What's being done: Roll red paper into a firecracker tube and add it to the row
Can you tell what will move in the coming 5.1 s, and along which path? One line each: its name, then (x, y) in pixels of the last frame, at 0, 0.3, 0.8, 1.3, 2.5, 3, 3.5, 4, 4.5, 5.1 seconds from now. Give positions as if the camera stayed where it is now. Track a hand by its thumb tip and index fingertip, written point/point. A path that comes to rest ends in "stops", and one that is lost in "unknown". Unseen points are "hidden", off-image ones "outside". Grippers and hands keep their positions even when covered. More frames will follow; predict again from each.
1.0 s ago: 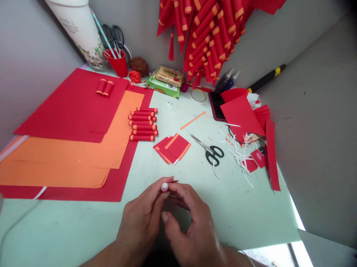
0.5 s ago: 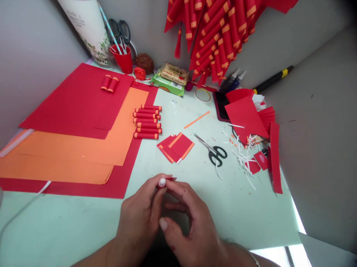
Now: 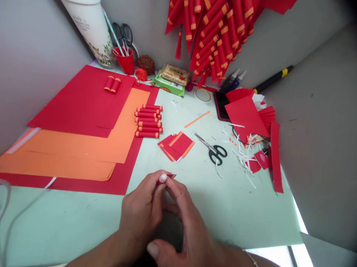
left hand: (162, 182)/(170, 176) (163, 183)/(171, 178) (163, 183)/(170, 180) (164, 181)/(170, 180) (163, 178)/(164, 175) (164, 174)/(165, 171) (165, 175)/(165, 171) (165, 178)/(165, 168) (167, 180)/(166, 174) (170, 182)/(166, 178)
right hand: (149, 255)/(165, 180) (147, 259)/(165, 180) (158, 240)/(165, 182) (154, 237)/(166, 178) (164, 229)/(175, 181) (174, 208)/(180, 188) (170, 209)/(169, 191) (167, 203)/(170, 186) (166, 200)/(175, 188) (166, 197)/(174, 191)

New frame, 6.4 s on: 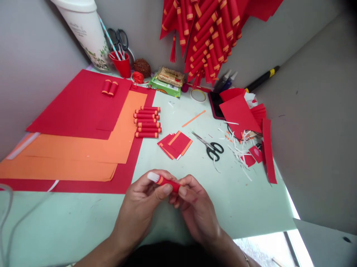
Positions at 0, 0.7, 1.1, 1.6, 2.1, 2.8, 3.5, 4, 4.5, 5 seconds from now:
left hand: (172, 183)/(172, 181) (164, 171)/(167, 175) (163, 177)/(166, 173) (163, 178)/(167, 171) (165, 176)/(167, 173) (168, 180)/(165, 178) (163, 174)/(161, 170) (165, 174)/(172, 164) (161, 171)/(168, 172) (162, 176)/(167, 175)
right hand: (179, 188)/(180, 192) (161, 204)/(173, 189) (170, 202)/(174, 196) (169, 200)/(166, 200) (169, 200)/(168, 199) (176, 195)/(180, 192) (169, 196)/(175, 184) (176, 194)/(177, 191) (165, 200)/(174, 184) (163, 202)/(169, 197)

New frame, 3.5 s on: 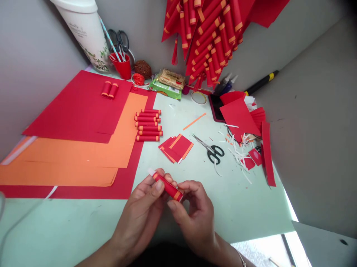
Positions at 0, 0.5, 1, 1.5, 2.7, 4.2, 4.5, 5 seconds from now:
red paper tube with orange bands around a white-tipped stick: (168, 187) (173, 189) (168, 188) (167, 193) (170, 189) (175, 190) stops
left hand: (166, 179)/(164, 175) (169, 180)/(174, 169) (164, 177)/(171, 178) (166, 181)/(170, 181) (173, 186)/(173, 176) (173, 196)/(182, 180) stops
right hand: (172, 202)/(179, 190) (181, 201)/(182, 199) (169, 207)/(178, 191) (168, 209)/(174, 205) (185, 193)/(177, 193) (182, 188)/(176, 192) stops

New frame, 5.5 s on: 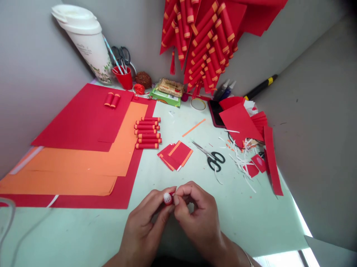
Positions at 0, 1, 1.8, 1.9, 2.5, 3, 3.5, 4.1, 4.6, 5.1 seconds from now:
red paper tube with orange bands around a white-tipped stick: (170, 199) (163, 196) (156, 192) (155, 191) (157, 190) (158, 193) (157, 201) (161, 194) (161, 199) (167, 201)
white tape backing strip: hidden (168, 197) (190, 192) (192, 181) (196, 172) stops
left hand: (172, 203)/(181, 193) (167, 196)/(168, 184) (157, 187)/(158, 177) (157, 184)/(157, 175) (158, 184)/(157, 175) (160, 186)/(159, 182) (160, 195)/(159, 196) (161, 191)/(160, 182) (159, 193)/(161, 194) (158, 190)/(160, 191)
right hand: (179, 199)/(174, 205) (176, 203)/(174, 200) (195, 185)/(189, 182) (200, 178)/(197, 163) (159, 207)/(169, 199) (164, 206)/(167, 209) (160, 218)/(170, 220) (169, 206)/(168, 200) (170, 211)/(169, 207) (170, 212)/(170, 202)

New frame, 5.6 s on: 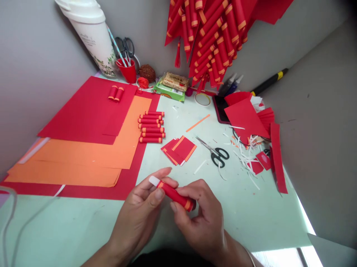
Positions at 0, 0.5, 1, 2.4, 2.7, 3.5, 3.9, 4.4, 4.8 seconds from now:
red paper tube with orange bands around a white-tipped stick: (175, 195) (171, 189) (170, 187) (168, 190) (171, 187) (169, 193) (173, 186) (172, 188) (171, 191)
left hand: (165, 186)/(168, 172) (163, 179)/(167, 172) (162, 174)/(166, 171) (169, 190)/(166, 187) (172, 186)/(167, 171) (171, 192)/(166, 189) (169, 185)/(164, 179) (173, 189)/(164, 169) (176, 193)/(170, 185)
right hand: (177, 202)/(177, 196) (177, 195)/(172, 189) (173, 195)/(172, 188) (174, 197)/(176, 197) (177, 196)/(178, 190) (177, 192)/(178, 196) (179, 188)/(179, 187) (179, 196)/(178, 188) (179, 194)/(178, 190)

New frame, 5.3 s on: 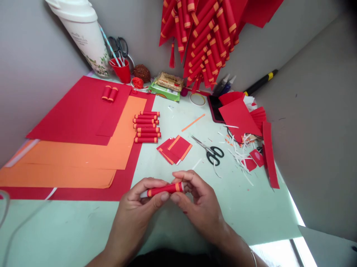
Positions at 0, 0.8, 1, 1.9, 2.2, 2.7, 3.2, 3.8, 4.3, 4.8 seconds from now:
red paper tube with orange bands around a white-tipped stick: (165, 190) (164, 189) (166, 192) (171, 181) (174, 183) (173, 186) (171, 186) (173, 181) (171, 171) (179, 161)
left hand: (167, 190)/(164, 186) (166, 189)/(163, 186) (168, 192)/(165, 190) (161, 183)/(166, 180) (168, 187)/(169, 184) (171, 188)/(171, 183) (174, 190)/(172, 181) (178, 185)/(184, 176) (176, 172)/(178, 169) (175, 169)/(170, 155)
right hand: (171, 195)/(172, 178) (170, 195)/(173, 181) (174, 194)/(173, 190) (182, 181)/(180, 172) (179, 184)/(180, 170) (176, 189)/(176, 175) (178, 184)/(178, 177) (180, 185)/(183, 181) (184, 174)/(181, 167) (190, 162)/(189, 159)

